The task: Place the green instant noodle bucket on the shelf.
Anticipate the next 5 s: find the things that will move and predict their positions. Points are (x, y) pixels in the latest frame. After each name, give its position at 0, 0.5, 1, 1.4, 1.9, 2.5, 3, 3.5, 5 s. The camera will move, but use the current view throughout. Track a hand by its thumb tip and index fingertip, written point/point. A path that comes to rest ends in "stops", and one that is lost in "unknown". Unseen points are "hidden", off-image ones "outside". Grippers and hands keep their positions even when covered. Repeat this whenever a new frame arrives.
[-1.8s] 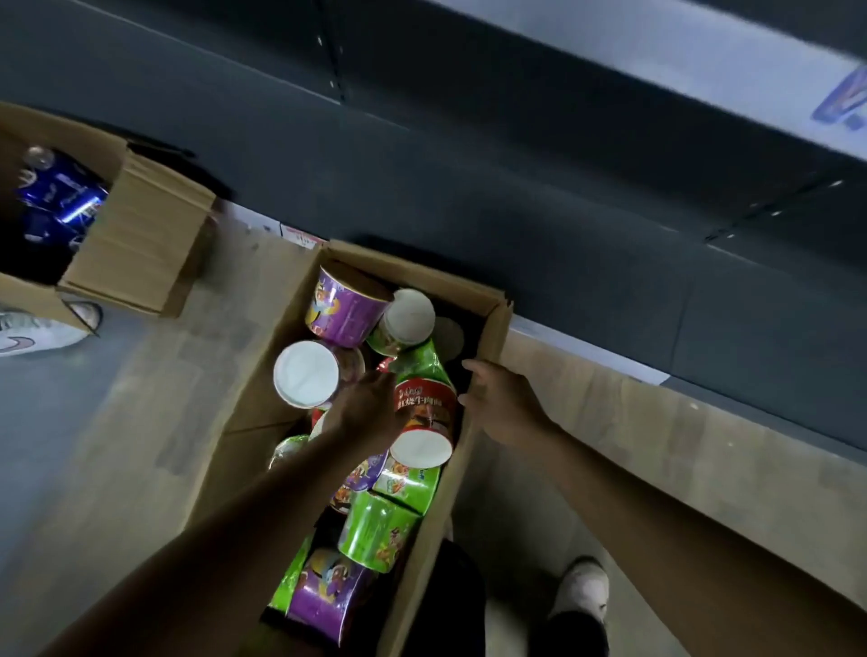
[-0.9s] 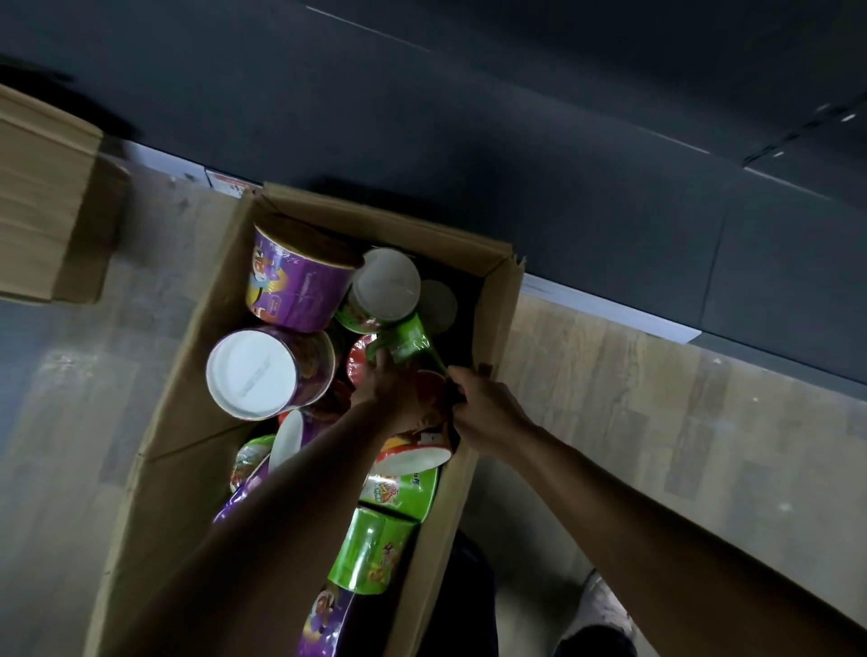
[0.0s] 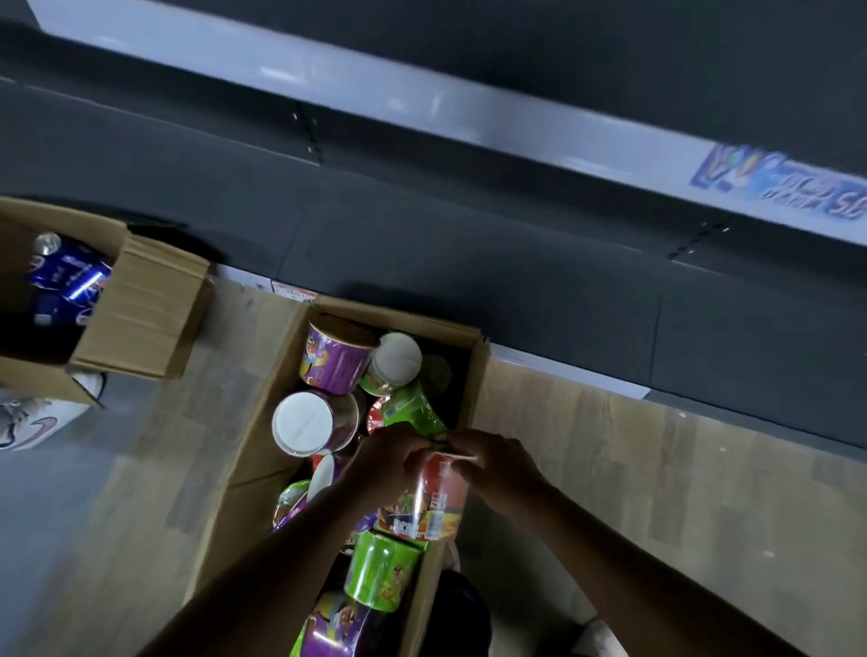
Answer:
red instant noodle bucket: (428, 497) (613, 527) outside hidden hidden hidden hidden hidden hidden
left hand: (431, 450)/(430, 457) (628, 426)/(609, 419) unknown
right hand: (452, 461)/(444, 434) (653, 454)/(633, 462) unknown

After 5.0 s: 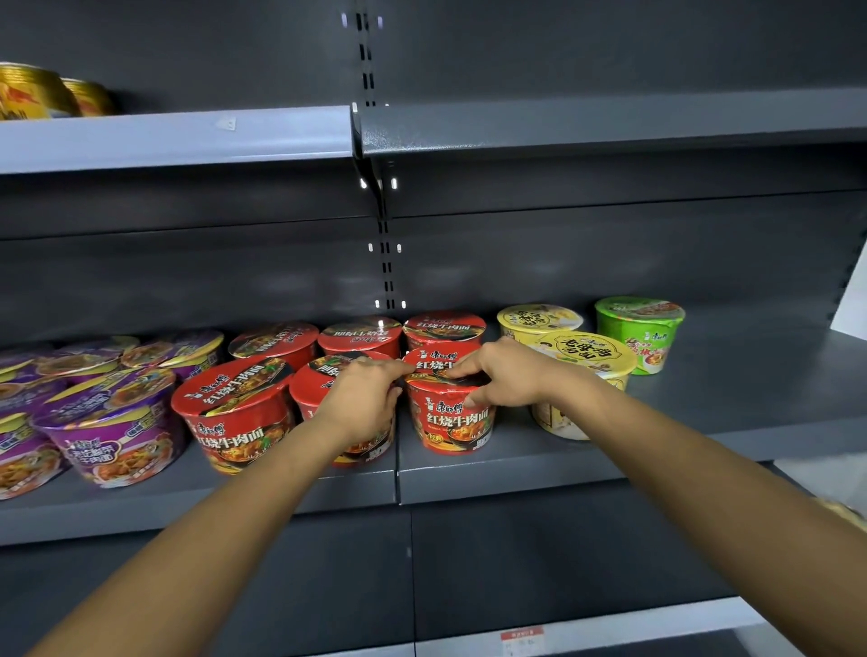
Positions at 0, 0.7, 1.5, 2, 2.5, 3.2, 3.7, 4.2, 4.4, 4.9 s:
left hand: (398, 384)/(412, 357) (391, 386)/(412, 359) (391, 386)/(411, 357) (405, 393)/(422, 348) (385, 437)/(395, 398) (128, 639)/(125, 643) outside outside outside outside
right hand: (462, 402)/(443, 368) (468, 398)/(444, 366) (465, 399)/(443, 367) (482, 384)/(439, 358) (433, 412)/(399, 395) outside/(115, 656) outside outside outside outside

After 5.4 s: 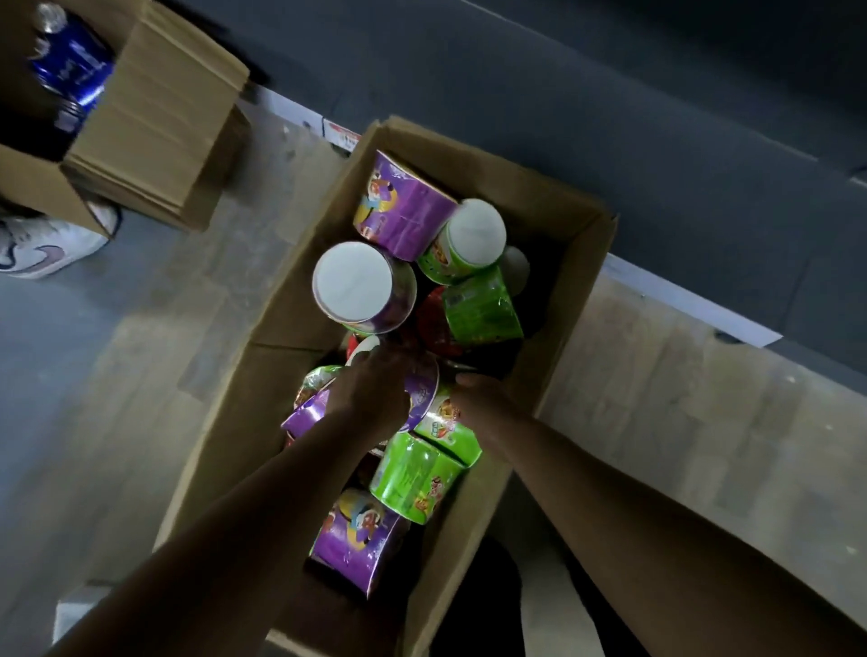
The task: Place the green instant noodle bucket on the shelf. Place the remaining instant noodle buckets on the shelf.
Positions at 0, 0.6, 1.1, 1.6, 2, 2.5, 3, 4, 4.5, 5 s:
purple instant noodle bucket: (410, 383) (402, 387) (402, 413) (465, 428) (658, 302) hidden hidden hidden hidden hidden
left hand: (402, 393)/(411, 359) (383, 389)/(380, 331) (402, 376)/(389, 338) (500, 355)/(476, 341) unknown
right hand: (445, 396)/(439, 397) (423, 384)/(423, 387) (437, 384)/(435, 385) (505, 348)/(511, 371) unknown

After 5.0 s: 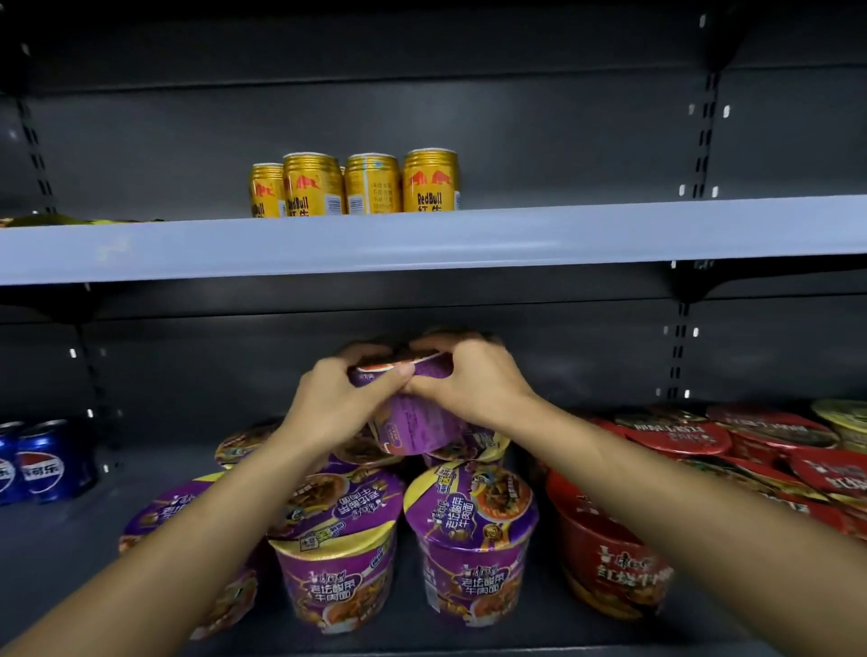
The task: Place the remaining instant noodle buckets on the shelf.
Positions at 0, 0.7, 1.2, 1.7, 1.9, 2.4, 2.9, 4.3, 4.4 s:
purple instant noodle bucket: (410, 405) (395, 397) (329, 400) (272, 418) (269, 415) (259, 418) stops
left hand: (417, 363)/(404, 355) (376, 362)/(375, 341) (315, 365)/(320, 345) (275, 402)/(269, 373) (259, 404)/(261, 377) (223, 405)/(231, 373) (228, 401)/(237, 373) stops
right hand: (398, 375)/(413, 351) (401, 371)/(407, 348) (320, 371)/(345, 358) (309, 372)/(298, 376) (312, 375)/(290, 370) (285, 383)/(278, 376) stops

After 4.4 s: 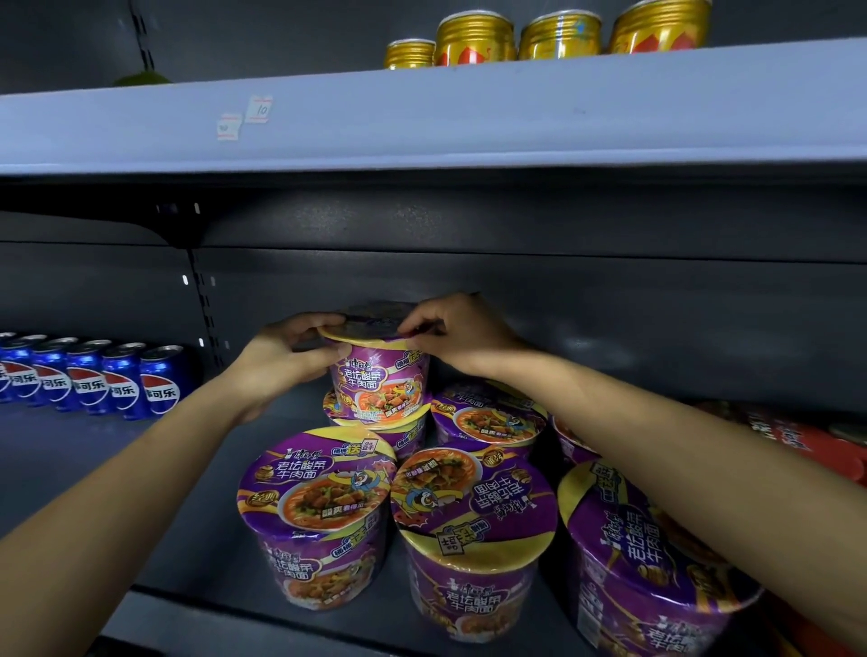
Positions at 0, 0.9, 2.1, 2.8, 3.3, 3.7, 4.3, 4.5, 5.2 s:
left hand: (346, 348)/(347, 318) (346, 407)/(342, 376) outside outside outside outside outside outside outside
right hand: (408, 339)/(397, 330) (471, 413)/(445, 349) outside outside outside outside outside outside outside

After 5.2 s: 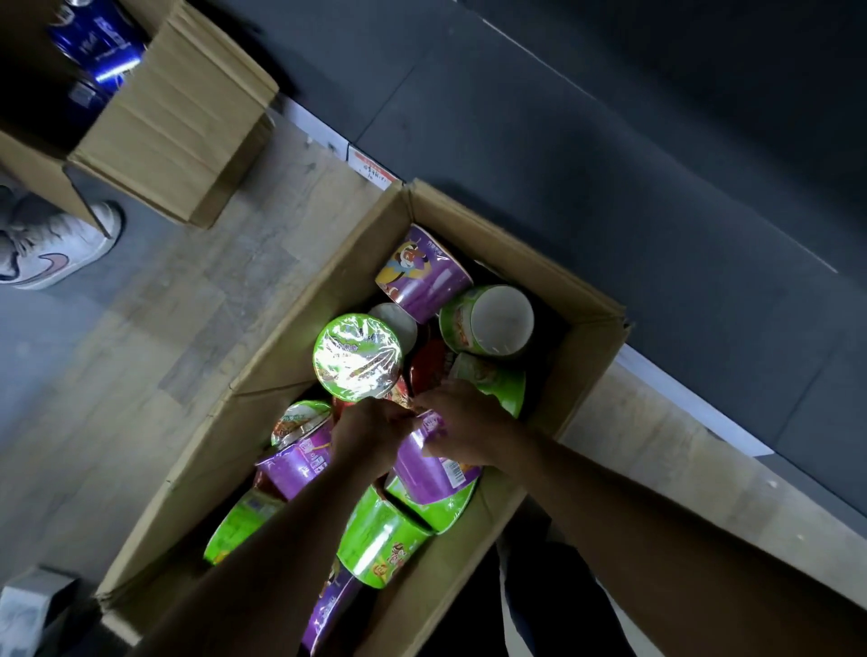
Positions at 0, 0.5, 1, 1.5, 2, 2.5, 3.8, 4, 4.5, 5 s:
purple instant noodle bucket: (433, 458) (472, 510) hidden hidden hidden hidden hidden hidden hidden hidden
left hand: (420, 414)/(418, 413) (470, 443)/(445, 445) unknown
right hand: (423, 443)/(414, 399) (439, 478)/(451, 451) unknown

